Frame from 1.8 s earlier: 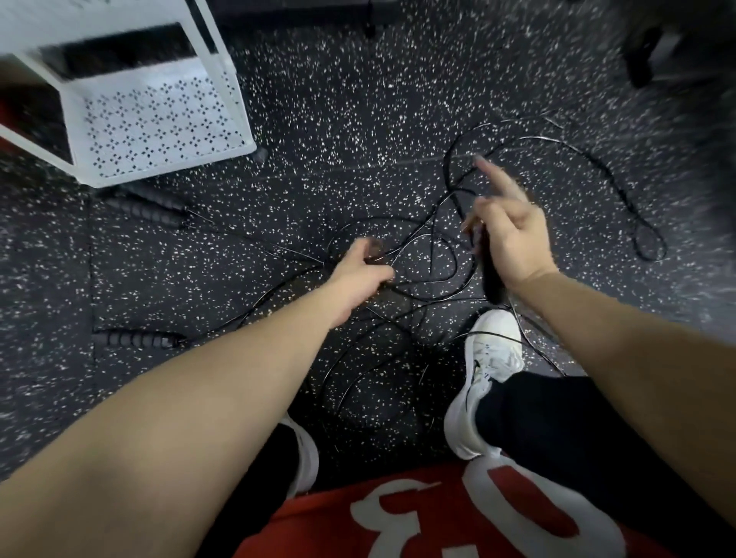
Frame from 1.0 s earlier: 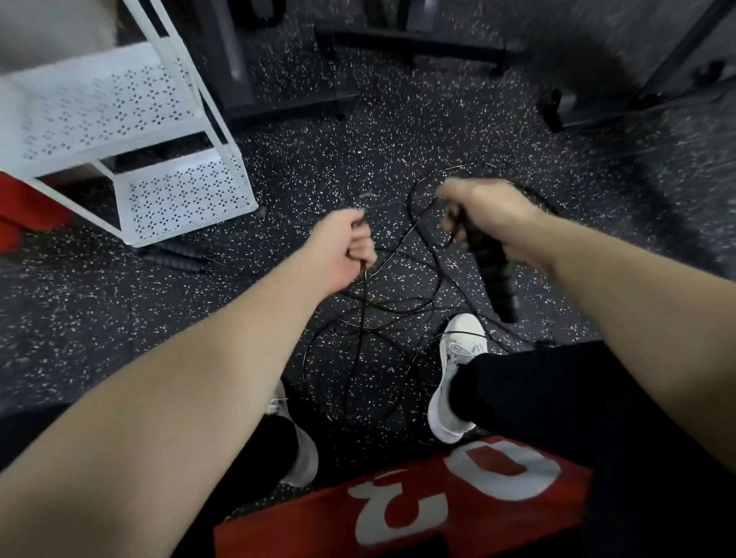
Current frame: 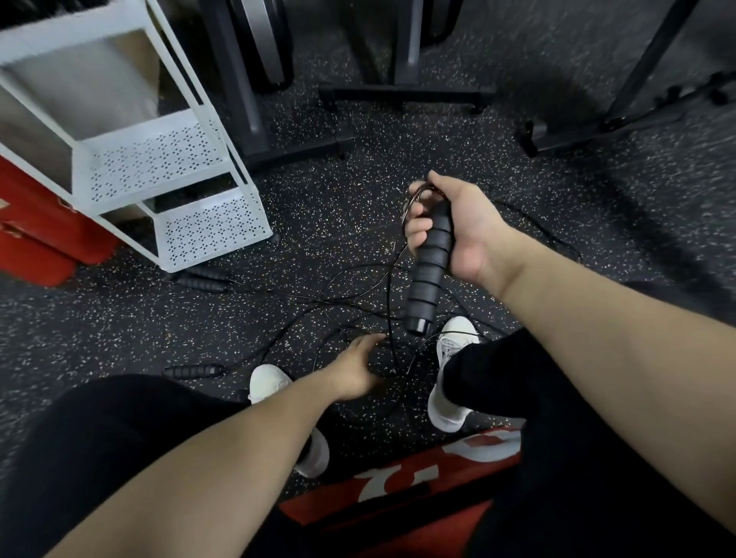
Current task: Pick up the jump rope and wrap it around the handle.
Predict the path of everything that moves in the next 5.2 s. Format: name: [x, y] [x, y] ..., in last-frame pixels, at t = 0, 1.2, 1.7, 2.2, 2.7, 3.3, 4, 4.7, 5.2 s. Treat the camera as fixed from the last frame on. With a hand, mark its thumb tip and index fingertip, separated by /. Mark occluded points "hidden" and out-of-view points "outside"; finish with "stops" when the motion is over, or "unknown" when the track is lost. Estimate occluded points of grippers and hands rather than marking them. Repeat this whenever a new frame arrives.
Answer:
black jump rope with foam handles: [428, 267] [452, 308] [455, 327] [492, 328] [470, 359] [461, 346] [475, 347] [462, 356] [477, 368]
left hand: [372, 381]/[379, 333] [374, 255]/[355, 303] [350, 224]/[344, 237] [351, 228]/[364, 246] [326, 217]/[366, 238] [433, 340]/[405, 319] [351, 268]/[370, 282] [225, 232]/[290, 243] [317, 230]/[364, 243]
right hand: [423, 177]/[414, 191] [405, 214]/[381, 244] [426, 210]/[426, 282] [420, 272]/[452, 275] [376, 308]/[367, 292] [413, 220]/[435, 304] [387, 316]/[399, 303] [375, 301]/[399, 330] [379, 351]/[382, 337]

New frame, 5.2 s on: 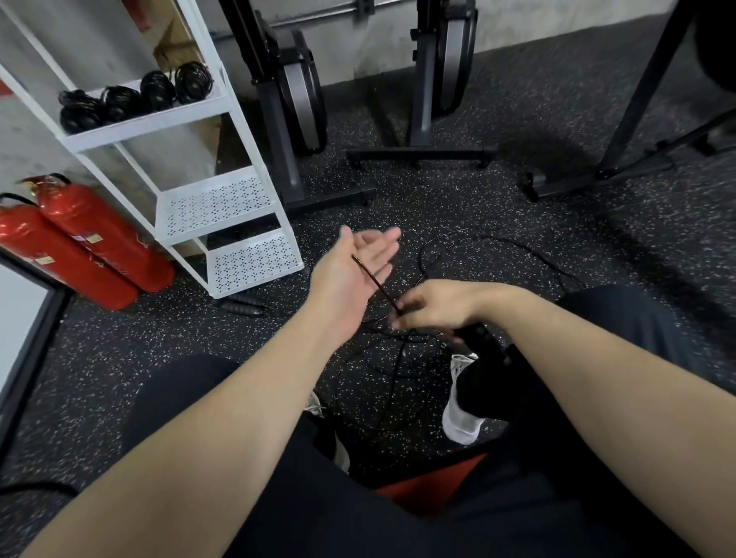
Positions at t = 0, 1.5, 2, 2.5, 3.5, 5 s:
black jump rope with foam handles: [466, 336] [450, 330] [460, 339] [456, 336] [412, 341] [374, 344]
left hand: [347, 231]/[379, 240] [397, 309]/[401, 312] [397, 304]/[405, 309] [383, 294]/[374, 317] [416, 305]/[415, 316] [385, 333]/[403, 354]
right hand: [391, 326]/[394, 321] [388, 244]/[379, 271] [385, 292]/[403, 313] [400, 265]/[418, 292] [429, 248]/[421, 262] [398, 261]/[396, 292]

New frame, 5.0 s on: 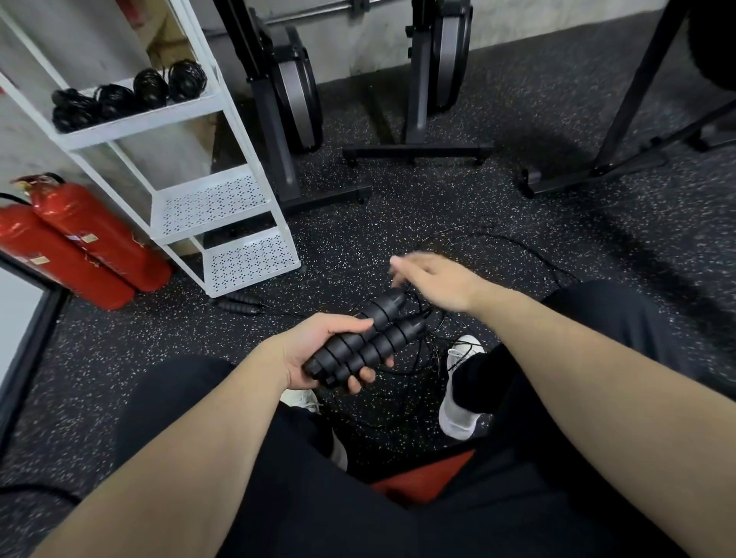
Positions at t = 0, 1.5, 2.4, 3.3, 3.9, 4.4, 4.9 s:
black jump rope with foam handles: [368, 341] [312, 297] [347, 312] [360, 360] [336, 302] [331, 300] [304, 258]
left hand: [378, 330]/[397, 350] [341, 284]/[339, 290] [351, 325]/[370, 312] [368, 375]/[355, 346] [341, 310]/[335, 296] [337, 317]/[328, 295] [302, 274]/[308, 269]
right hand: [392, 258]/[390, 288] [346, 310]/[331, 303] [377, 333]/[406, 334] [353, 336]/[354, 335] [352, 301]/[345, 320] [367, 309]/[371, 331] [377, 300]/[373, 317]

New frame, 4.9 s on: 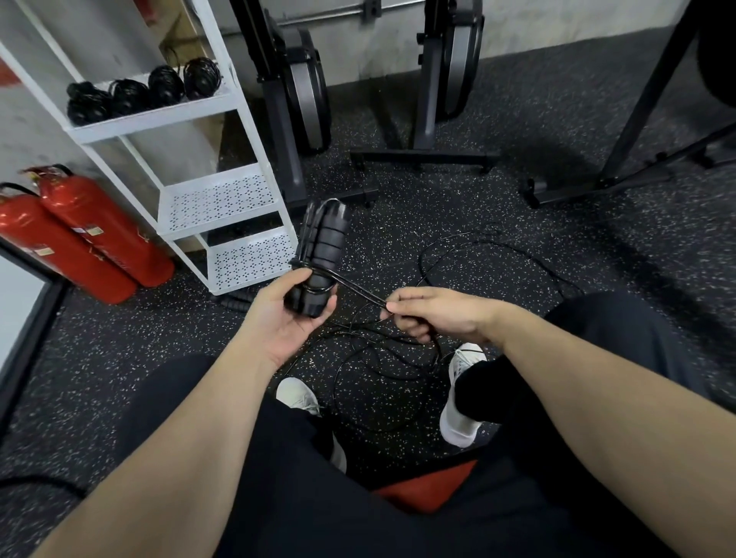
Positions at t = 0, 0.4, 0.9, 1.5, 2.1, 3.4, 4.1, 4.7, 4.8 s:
black jump rope with foam handles: [317, 260] [363, 294] [393, 373] [366, 336] [360, 286] [390, 357] [359, 291] [347, 267] [356, 273]
left hand: [315, 276]/[321, 271] [343, 304]/[357, 301] [380, 368]/[386, 345] [375, 324]/[365, 308] [352, 299]/[345, 282] [381, 354]/[393, 321] [351, 293]/[354, 272] [324, 278]/[336, 251] [330, 292]/[344, 256]
right hand: [388, 305]/[384, 322] [383, 310]/[420, 318] [387, 326]/[404, 324] [360, 312]/[348, 312] [383, 304]/[383, 328] [398, 317]/[419, 328] [378, 287]/[382, 310] [397, 293]/[405, 316] [396, 298]/[425, 315]

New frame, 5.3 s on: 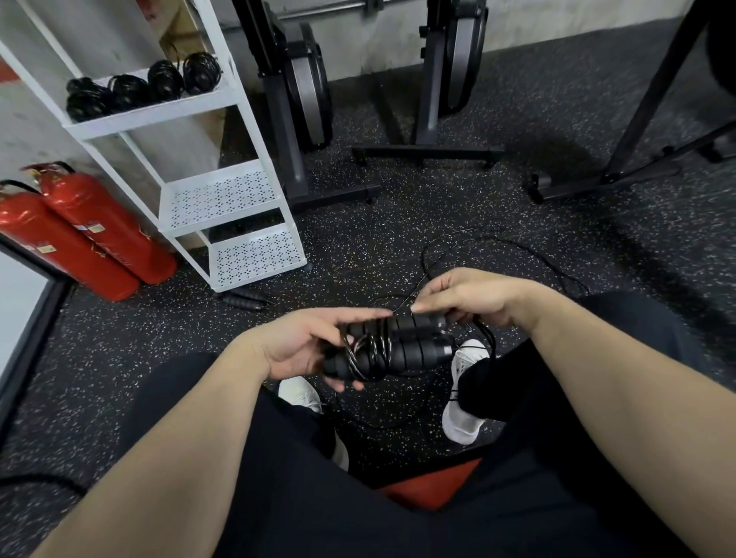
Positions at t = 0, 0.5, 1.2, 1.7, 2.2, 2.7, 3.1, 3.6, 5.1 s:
black jump rope with foam handles: [385, 347] [371, 323] [368, 278] [374, 284] [365, 290] [312, 273] [355, 338] [373, 369] [363, 278]
left hand: [348, 350]/[391, 321] [351, 335]/[376, 297] [334, 297]/[355, 268] [329, 282]/[360, 278] [381, 290]/[368, 266] [291, 247]/[335, 258] [365, 322]/[378, 318] [406, 360]/[387, 322] [387, 293]/[358, 261]
right hand: [412, 313]/[417, 319] [404, 291]/[386, 291] [387, 267]/[382, 269] [376, 263]/[385, 278] [372, 271]/[385, 271] [399, 281]/[397, 299] [402, 308]/[417, 316] [395, 331]/[405, 317] [418, 271]/[408, 311]

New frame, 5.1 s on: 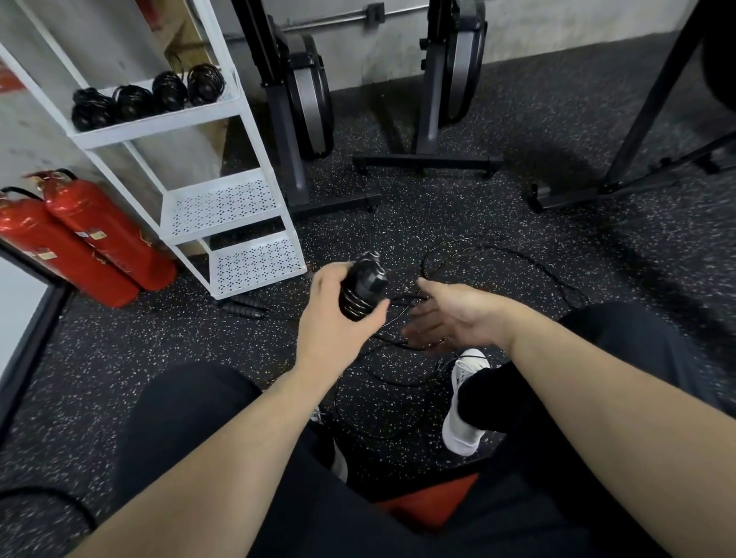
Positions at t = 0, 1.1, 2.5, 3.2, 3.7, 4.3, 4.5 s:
black jump rope with foam handles: [363, 289] [375, 315] [412, 323] [401, 315] [380, 324] [361, 294] [336, 295]
left hand: [387, 304]/[359, 272] [377, 339]/[378, 289] [408, 347]/[414, 300] [403, 339]/[403, 302] [385, 346]/[379, 318] [382, 304]/[365, 290] [353, 268]/[347, 270]
right hand: [418, 282]/[408, 321] [416, 266]/[397, 271] [448, 306]/[428, 306] [434, 296]/[419, 279] [393, 311]/[385, 308] [356, 282]/[349, 280] [348, 252]/[350, 233]

